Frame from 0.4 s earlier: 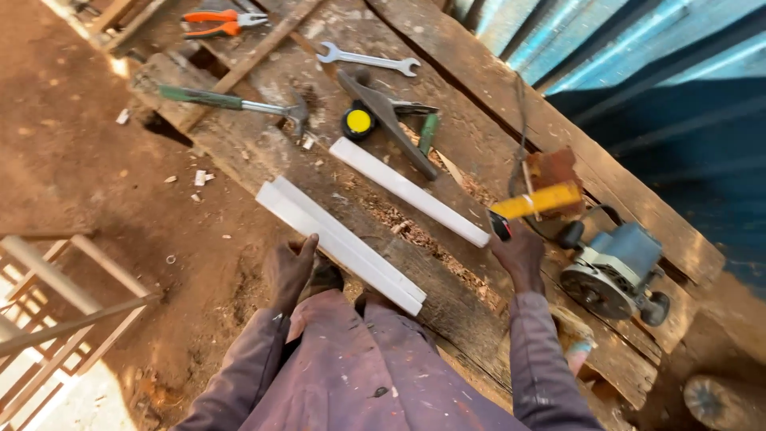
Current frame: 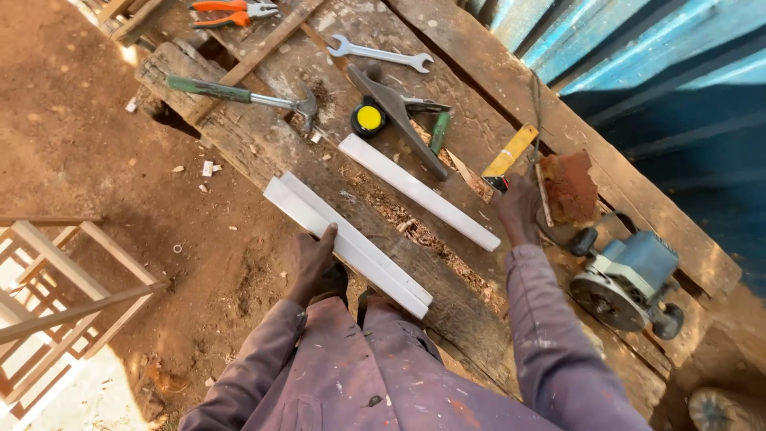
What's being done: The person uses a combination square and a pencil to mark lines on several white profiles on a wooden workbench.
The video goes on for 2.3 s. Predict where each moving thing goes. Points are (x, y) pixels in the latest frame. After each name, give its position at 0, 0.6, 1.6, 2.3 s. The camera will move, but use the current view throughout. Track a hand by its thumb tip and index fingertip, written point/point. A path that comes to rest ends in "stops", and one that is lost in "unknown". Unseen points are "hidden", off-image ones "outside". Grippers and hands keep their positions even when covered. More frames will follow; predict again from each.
white profile strip: (357, 239) (364, 242) (414, 209) (425, 194)
red pencil: (485, 221) (442, 204) (448, 211) (455, 207)
left hand: (332, 227)/(326, 250) (349, 221)/(341, 234) (402, 186)/(398, 207) (397, 201)/(401, 212)
right hand: (490, 195)/(499, 191) (433, 218)/(448, 212) (437, 218)/(448, 212) (441, 219)/(458, 197)

